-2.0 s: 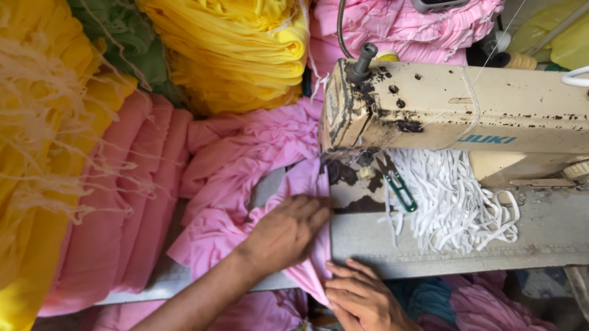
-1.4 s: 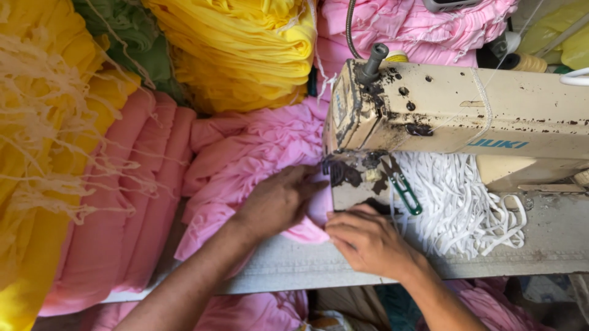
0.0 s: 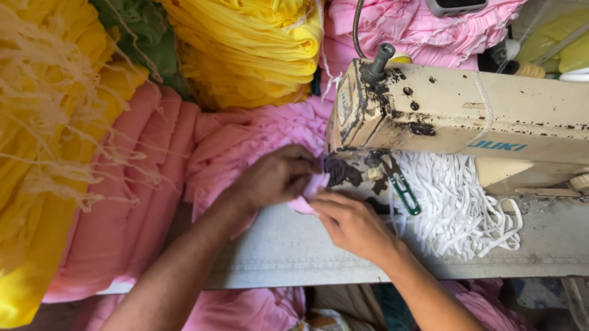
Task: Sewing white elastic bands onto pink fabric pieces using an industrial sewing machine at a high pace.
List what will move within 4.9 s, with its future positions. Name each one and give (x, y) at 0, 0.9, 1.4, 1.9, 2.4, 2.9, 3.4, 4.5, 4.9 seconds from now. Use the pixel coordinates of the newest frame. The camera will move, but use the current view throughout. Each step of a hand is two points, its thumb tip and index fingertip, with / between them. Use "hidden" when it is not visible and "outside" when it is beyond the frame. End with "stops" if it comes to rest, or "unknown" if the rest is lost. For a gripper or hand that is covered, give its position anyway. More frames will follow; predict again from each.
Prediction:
pink fabric piece: (267, 175) (244, 191) stops
pink fabric piece: hidden outside outside outside (331, 239) (334, 240) (327, 247) stops
white elastic band: hidden hidden hidden hidden hidden (452, 192) (360, 265) (321, 277) (313, 299)
left hand: (311, 180)/(320, 175) (256, 308)/(258, 302) outside (334, 289)/(346, 277) (313, 162)/(314, 156) (316, 161)/(318, 154) (356, 279)/(363, 235) (266, 249)/(275, 230) (312, 253)/(323, 235)
right hand: (317, 212)/(306, 204) (267, 322)/(267, 279) outside/(286, 311) (379, 253)/(384, 272) (339, 159)/(352, 165) (438, 184)/(445, 178) (357, 265)/(348, 261) (387, 243)/(379, 239) (319, 259)/(321, 255)

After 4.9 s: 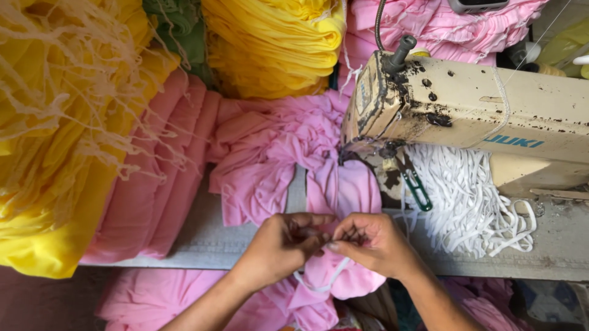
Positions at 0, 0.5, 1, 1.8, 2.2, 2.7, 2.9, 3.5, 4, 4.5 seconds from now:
bunch of pink fabric pieces: (276, 127) (276, 127) (276, 127) (276, 127) (276, 127) (276, 127) (276, 127) (276, 127) (276, 127) (292, 131)
pink fabric piece: (341, 211) (341, 211) (348, 230) (349, 224) (348, 227) (354, 238) (357, 239) (322, 229) (323, 232) (318, 219)
white elastic band: (324, 285) (336, 259) (342, 237) (340, 209) (339, 209) hidden hidden hidden (331, 192) (331, 192)
green thread snips: (416, 187) (416, 187) (416, 187) (416, 187) (416, 187) (416, 187) (416, 187) (421, 189) (374, 180) (419, 177)
left hand: (324, 240)/(336, 224) (339, 200)/(340, 191) (340, 179)/(335, 177) (325, 178)/(339, 171) (329, 174)/(336, 170) (371, 190)/(350, 158) (373, 196)/(354, 159) (336, 187)/(346, 179) (343, 187)/(355, 184) (297, 160)/(295, 115)
right hand: (330, 247)/(333, 243) (348, 200)/(344, 195) (348, 185)/(348, 181) (364, 178)/(347, 176) (361, 176)/(344, 170) (563, 191)/(556, 184) (535, 212)/(530, 200) (415, 187)/(418, 178) (369, 189)/(378, 180) (398, 190)/(425, 152)

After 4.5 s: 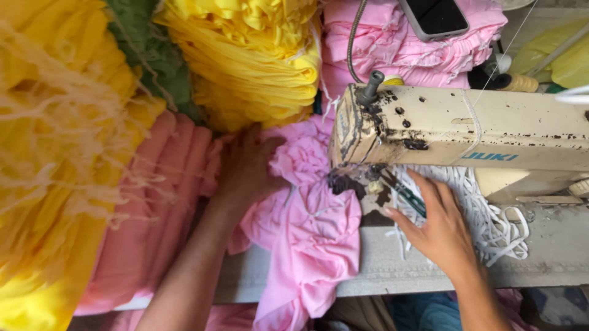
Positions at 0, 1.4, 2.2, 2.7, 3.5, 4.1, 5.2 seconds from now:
pink fabric piece: (313, 244) (330, 242) (256, 229) (268, 241) (264, 222) (277, 205) (268, 250)
white elastic band: (318, 210) (318, 210) (331, 233) (340, 248) (328, 229) (312, 190) (335, 238)
left hand: (288, 186)/(283, 143) (347, 318)/(322, 295) (320, 224)/(321, 214) (333, 327)/(352, 289) (325, 239)/(342, 220) (293, 213)/(292, 198) (332, 327)/(350, 302)
right hand: (388, 210)/(410, 171) (553, 323)/(544, 323) (314, 305)/(326, 292) (353, 284)/(355, 238) (346, 270)/(337, 266) (333, 214)/(326, 204) (349, 295)/(338, 280)

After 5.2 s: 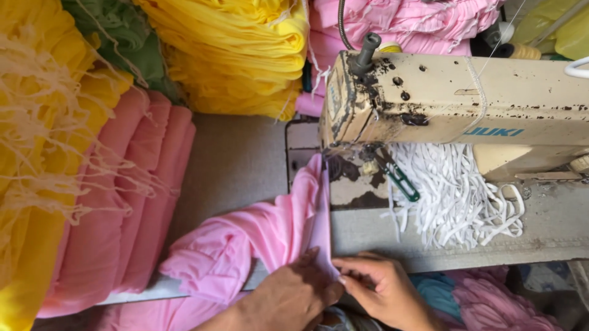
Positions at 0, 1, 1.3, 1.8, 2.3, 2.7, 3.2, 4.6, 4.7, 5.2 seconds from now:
pink fabric piece: (258, 234) (258, 222) (254, 214) (273, 190) (260, 228) (258, 235) (253, 228) (267, 230) (264, 233) (254, 222)
white elastic band: (326, 221) (319, 264) (319, 237) (306, 193) (325, 229) (332, 234) hidden (332, 235) (332, 237) hidden
left hand: (324, 309)/(341, 284) (312, 239)/(332, 219) (315, 214)/(332, 198) (286, 215)/(292, 198) (319, 211)/(315, 206) (325, 300)/(351, 277) (305, 239)/(336, 223) (338, 311)/(341, 278) (338, 315)/(340, 281) (308, 238)/(336, 220)
right hand: (340, 278)/(329, 263) (337, 277)/(328, 272) (337, 246)/(329, 243) (323, 203)/(316, 189) (320, 286)/(320, 280) (345, 273)/(341, 235) (336, 287)/(328, 284) (341, 269)/(342, 256) (341, 279)/(338, 242) (333, 287)/(325, 285)

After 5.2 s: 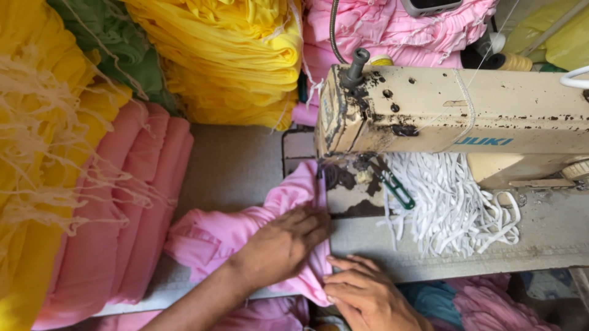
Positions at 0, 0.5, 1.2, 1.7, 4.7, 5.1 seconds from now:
pink fabric piece: (253, 230) (250, 197) (256, 223) (262, 227) (251, 166) (251, 166)
left hand: (307, 245)/(334, 227) (299, 207)/(317, 190) (310, 227)/(320, 206) (317, 233)/(329, 210) (243, 323)/(245, 322) outside
right hand: (331, 295)/(324, 293) (328, 224)/(322, 224) (331, 302)/(326, 299) (339, 318)/(337, 317) outside outside

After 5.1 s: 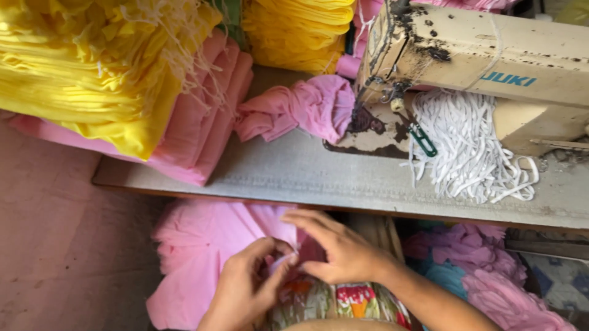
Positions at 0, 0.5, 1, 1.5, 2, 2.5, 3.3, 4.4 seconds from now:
pink fabric piece: (230, 257) (330, 233) (342, 181) (346, 167) (348, 161) stops
white elastic band: hidden hidden hidden hidden (391, 150) (327, 188) (349, 199) (364, 166)
left hand: (291, 258)/(291, 258) (347, 176)/(354, 171) (342, 122)/(342, 118) (342, 100)/(342, 102) (382, 164)/(388, 132) (252, 186)/(261, 181) (290, 172)/(297, 166) (351, 125)/(356, 120)
right hand: (307, 264)/(284, 227) (387, 173)/(383, 180) (361, 118)/(366, 119) (450, 139)/(457, 129) (397, 167)/(389, 159) (406, 194)/(405, 190) (400, 174)/(393, 167) (357, 132)/(354, 131)

